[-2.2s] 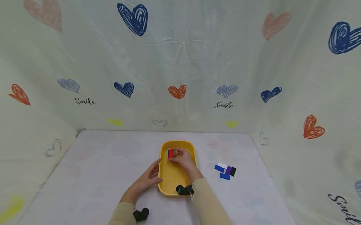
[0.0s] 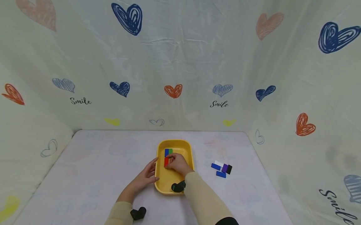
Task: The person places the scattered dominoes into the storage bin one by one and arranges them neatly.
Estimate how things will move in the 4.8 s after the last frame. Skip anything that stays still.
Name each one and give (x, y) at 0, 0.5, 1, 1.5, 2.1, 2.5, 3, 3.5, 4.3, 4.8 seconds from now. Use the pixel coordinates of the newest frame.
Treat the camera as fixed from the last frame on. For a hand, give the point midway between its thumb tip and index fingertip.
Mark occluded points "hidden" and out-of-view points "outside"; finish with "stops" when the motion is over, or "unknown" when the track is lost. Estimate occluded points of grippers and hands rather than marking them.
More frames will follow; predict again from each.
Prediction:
right hand: (162, 164) (162, 165) (162, 165) (162, 165) (163, 165) (163, 164) (162, 162) (167, 156) (194, 161) (208, 172)

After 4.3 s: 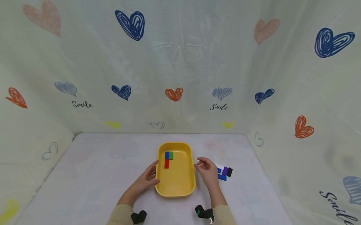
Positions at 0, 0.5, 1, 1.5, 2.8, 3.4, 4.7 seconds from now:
blue domino: (222, 177) (222, 177) (222, 177) (222, 177) (222, 177) (223, 178) (215, 174)
right hand: (194, 163) (209, 174) (217, 176) (217, 178) (218, 179) (220, 179) (212, 177)

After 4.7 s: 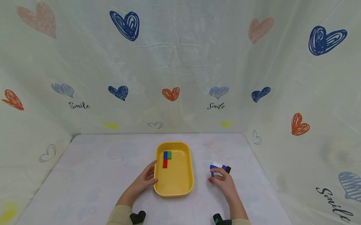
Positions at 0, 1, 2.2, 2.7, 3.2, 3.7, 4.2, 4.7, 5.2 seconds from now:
blue domino: (213, 173) (194, 161) (177, 156) (172, 157) (170, 156) (170, 159) (170, 161) stops
right hand: (210, 176) (190, 161) (173, 157) (168, 158) (167, 159) (167, 162) (166, 164) stops

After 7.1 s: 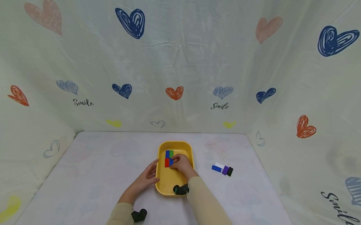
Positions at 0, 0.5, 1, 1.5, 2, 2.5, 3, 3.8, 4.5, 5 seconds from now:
right hand: (168, 166) (168, 164) (167, 160) (166, 159) (166, 158) (166, 158) (166, 158) (171, 152) (196, 158) (209, 167)

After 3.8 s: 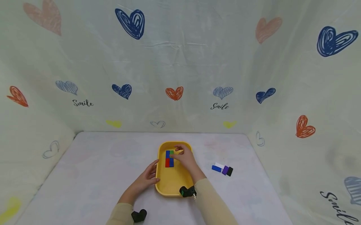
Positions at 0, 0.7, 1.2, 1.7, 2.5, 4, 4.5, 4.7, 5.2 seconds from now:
black domino: (230, 171) (230, 171) (230, 171) (230, 171) (230, 170) (230, 171) (231, 172) (232, 172) (221, 169)
right hand: (171, 152) (196, 158) (209, 167) (221, 172) (230, 171) (230, 174) (230, 174) (230, 174) (221, 172)

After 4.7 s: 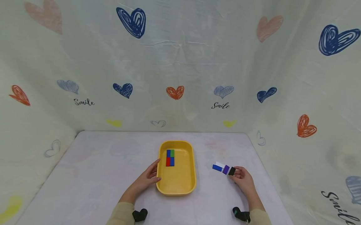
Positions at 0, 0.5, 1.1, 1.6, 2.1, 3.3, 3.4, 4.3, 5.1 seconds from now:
black domino: (232, 171) (222, 168) (202, 168) (191, 167) (184, 165) (185, 162) (185, 162) (208, 168) (212, 175)
right hand: (231, 173) (221, 171) (200, 170) (189, 169) (182, 167) (183, 163) (183, 163) (206, 171) (213, 169)

